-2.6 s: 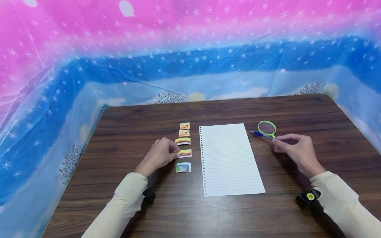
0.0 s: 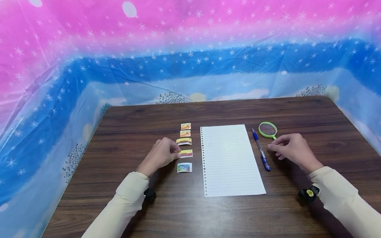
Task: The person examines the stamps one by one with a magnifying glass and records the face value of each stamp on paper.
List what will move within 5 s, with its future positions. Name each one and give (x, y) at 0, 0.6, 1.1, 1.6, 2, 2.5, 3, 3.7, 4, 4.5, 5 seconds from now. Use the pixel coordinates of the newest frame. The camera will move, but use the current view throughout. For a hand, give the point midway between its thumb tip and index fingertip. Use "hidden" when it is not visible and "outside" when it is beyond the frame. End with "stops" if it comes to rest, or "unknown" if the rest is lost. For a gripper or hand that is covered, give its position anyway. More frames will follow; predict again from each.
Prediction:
green magnifying glass: (270, 133) (270, 133) (270, 133) (269, 133) (266, 131) (248, 130) (228, 134) (207, 143) (200, 148) (196, 151) (194, 153)
right hand: (262, 145) (272, 144) (272, 146) (272, 146) (269, 143) (254, 142) (235, 145) (216, 154) (211, 157) (207, 160) (205, 161)

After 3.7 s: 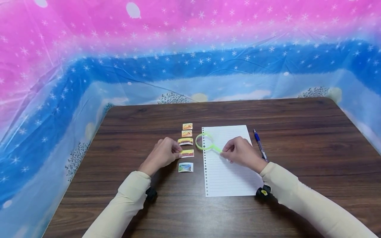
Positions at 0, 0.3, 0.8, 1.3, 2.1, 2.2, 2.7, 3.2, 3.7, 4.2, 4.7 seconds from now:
green magnifying glass: (208, 143) (202, 148) (197, 151) (195, 153) (194, 154) (194, 154) (194, 154) (203, 148) (221, 140) (240, 134) (260, 129)
right hand: (217, 154) (212, 157) (208, 160) (206, 161) (206, 161) (206, 161) (206, 161) (213, 157) (229, 149) (246, 145) (262, 142)

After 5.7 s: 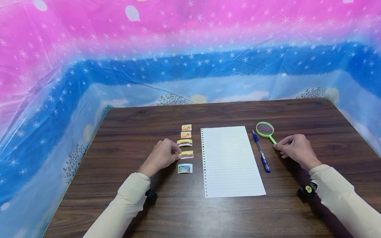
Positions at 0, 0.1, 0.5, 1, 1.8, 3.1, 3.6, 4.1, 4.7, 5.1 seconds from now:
blue ballpoint pen: (261, 151) (261, 151) (261, 151) (261, 151) (261, 151) (263, 146) (264, 138) (262, 136) (263, 135) (264, 133)
left hand: (179, 154) (179, 154) (179, 154) (179, 152) (198, 159) (212, 173) stops
right hand: (268, 146) (268, 146) (268, 146) (270, 142) (255, 149) (257, 148) (259, 141) (258, 137) (258, 134) (256, 132)

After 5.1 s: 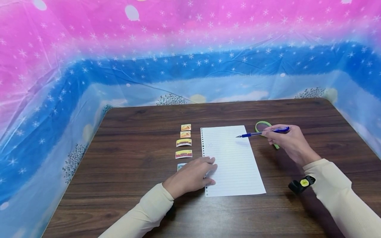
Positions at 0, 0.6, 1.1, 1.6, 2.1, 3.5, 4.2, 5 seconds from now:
blue ballpoint pen: (263, 133) (264, 131) (264, 131) (260, 132) (254, 131) (240, 134) (237, 134) (237, 135)
right hand: (256, 132) (255, 130) (253, 131) (247, 133) (241, 134) (222, 138) stops

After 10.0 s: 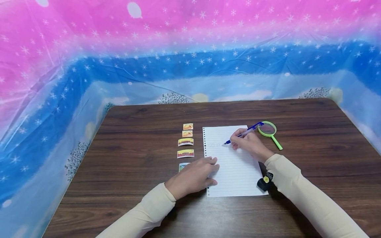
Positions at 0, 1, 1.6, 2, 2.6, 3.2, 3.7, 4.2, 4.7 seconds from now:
blue ballpoint pen: (243, 134) (243, 134) (243, 133) (246, 131) (254, 132) (264, 133) (270, 135) (274, 137) (276, 138)
left hand: (214, 172) (214, 172) (213, 173) (212, 175) (200, 151) (184, 140) (181, 140) stops
right hand: (226, 138) (225, 137) (225, 136) (227, 134) (237, 133) (250, 132) (258, 133) (263, 135) (267, 137)

